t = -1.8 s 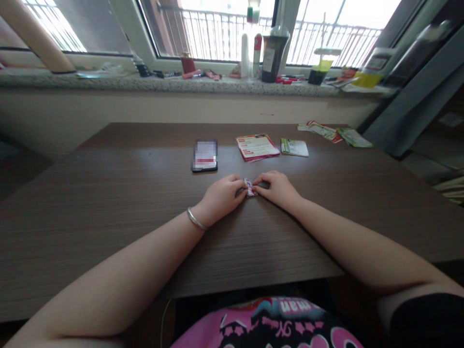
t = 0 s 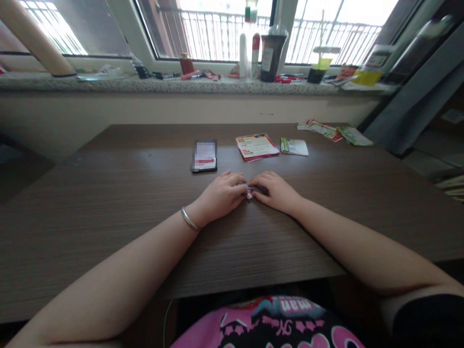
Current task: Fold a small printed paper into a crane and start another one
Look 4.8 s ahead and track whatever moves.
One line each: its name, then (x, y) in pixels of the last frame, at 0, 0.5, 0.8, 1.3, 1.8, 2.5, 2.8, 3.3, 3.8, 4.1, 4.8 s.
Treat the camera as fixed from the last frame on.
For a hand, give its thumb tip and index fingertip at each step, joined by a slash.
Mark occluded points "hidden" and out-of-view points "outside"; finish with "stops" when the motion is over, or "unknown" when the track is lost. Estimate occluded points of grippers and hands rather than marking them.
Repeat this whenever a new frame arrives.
right hand: (252, 194)/(249, 188) (251, 203)/(252, 194) (252, 200)/(253, 197) (253, 194)/(255, 197) (252, 198)/(254, 199) (253, 200)/(252, 192) (255, 201)/(254, 198) (253, 198)/(255, 198) (252, 196)/(255, 198) (254, 195)/(256, 196) (256, 192)/(253, 186)

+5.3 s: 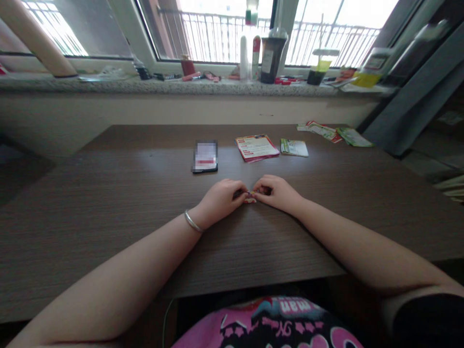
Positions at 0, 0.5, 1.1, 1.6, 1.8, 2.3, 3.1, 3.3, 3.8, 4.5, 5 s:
small printed paper crane: (250, 197) (251, 196) (254, 198) (255, 198) (253, 198) (253, 197) (251, 192) (250, 193) (248, 187) (247, 185) (246, 194)
left hand: (247, 196)/(246, 196) (249, 198)/(249, 197) (252, 205)/(250, 200) (250, 204)/(251, 202) (251, 207)/(249, 201) (249, 199)/(246, 199) (251, 190)/(248, 188) (251, 189)/(248, 188) (254, 193)/(251, 185) (253, 192)/(253, 193) (251, 189)/(250, 190)
right hand: (252, 196)/(254, 195) (254, 196)/(257, 195) (259, 200)/(260, 200) (260, 201)/(260, 199) (260, 200)/(261, 198) (257, 200)/(258, 197) (256, 192)/(256, 196) (255, 196)/(255, 197) (255, 192)/(257, 197) (254, 191)/(254, 193) (253, 197)/(252, 199)

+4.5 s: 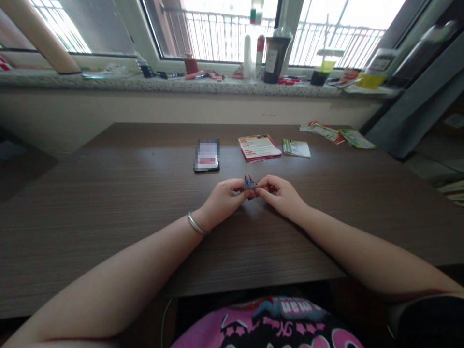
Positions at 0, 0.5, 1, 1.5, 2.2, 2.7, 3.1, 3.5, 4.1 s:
small printed paper crane: (250, 186) (249, 195) (249, 196) (250, 185) (251, 186) (249, 190) (249, 195) (249, 190) (253, 196)
left hand: (255, 192)/(256, 194) (253, 190)/(252, 190) (248, 181)/(252, 186) (256, 197)/(254, 197) (254, 196)/(257, 196) (255, 192)/(252, 195) (253, 189)/(252, 191) (251, 183)/(252, 186) (258, 200)/(256, 203)
right hand: (257, 191)/(257, 194) (255, 197)/(254, 200) (254, 196)/(256, 200) (256, 191)/(258, 193) (253, 196)/(257, 197) (255, 199)/(260, 201) (252, 202)/(257, 204) (252, 198)/(258, 200) (258, 193)/(255, 184)

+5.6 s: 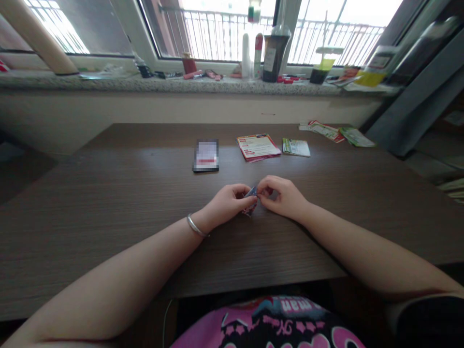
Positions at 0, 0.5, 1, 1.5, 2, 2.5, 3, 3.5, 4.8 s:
small printed paper crane: (251, 197) (250, 196) (248, 190) (247, 189) (246, 188) (245, 187) (248, 188) (248, 186) (255, 190)
left hand: (258, 200)/(254, 203) (258, 197)/(253, 202) (257, 191)/(254, 196) (256, 191)/(252, 197) (255, 190)/(252, 196) (253, 189)/(251, 193) (253, 186)/(252, 194) (253, 185)/(254, 187) (255, 193)/(256, 191)
right hand: (262, 197)/(260, 196) (260, 197)/(258, 196) (259, 194)/(258, 194) (257, 195)/(257, 198) (256, 197)/(256, 199) (252, 194)/(255, 196) (254, 190)/(257, 194) (248, 198)/(249, 193) (260, 183)/(261, 187)

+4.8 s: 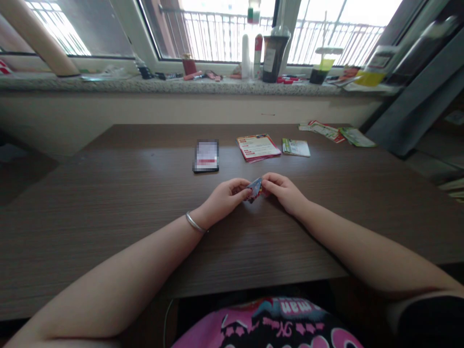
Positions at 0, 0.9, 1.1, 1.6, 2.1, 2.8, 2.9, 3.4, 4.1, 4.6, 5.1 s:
left hand: (255, 193)/(256, 191) (251, 189)/(246, 185) (250, 190)/(245, 188) (246, 185)/(253, 185) (252, 192)/(255, 183) (251, 190)/(253, 192) (251, 191)/(254, 189) (250, 189)/(254, 187) (244, 183)/(242, 188) (244, 181)/(239, 183) (250, 186)/(249, 189)

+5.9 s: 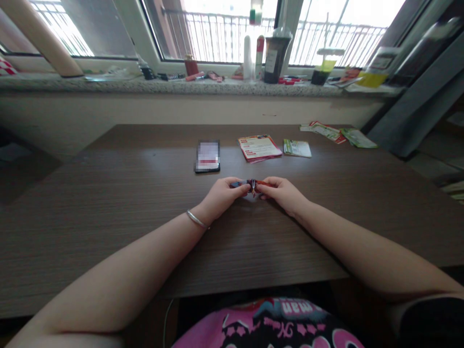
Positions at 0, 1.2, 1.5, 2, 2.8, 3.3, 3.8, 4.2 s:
left hand: (252, 187)/(249, 190) (246, 179)/(252, 182) (245, 179)/(251, 182) (243, 174)/(248, 181) stops
right hand: (255, 187)/(256, 190) (258, 183)/(255, 180) (259, 183)/(254, 182) (258, 183)/(253, 181) (260, 180)/(256, 180) (261, 179)/(256, 180) (262, 177)/(257, 177) (261, 176)/(257, 174)

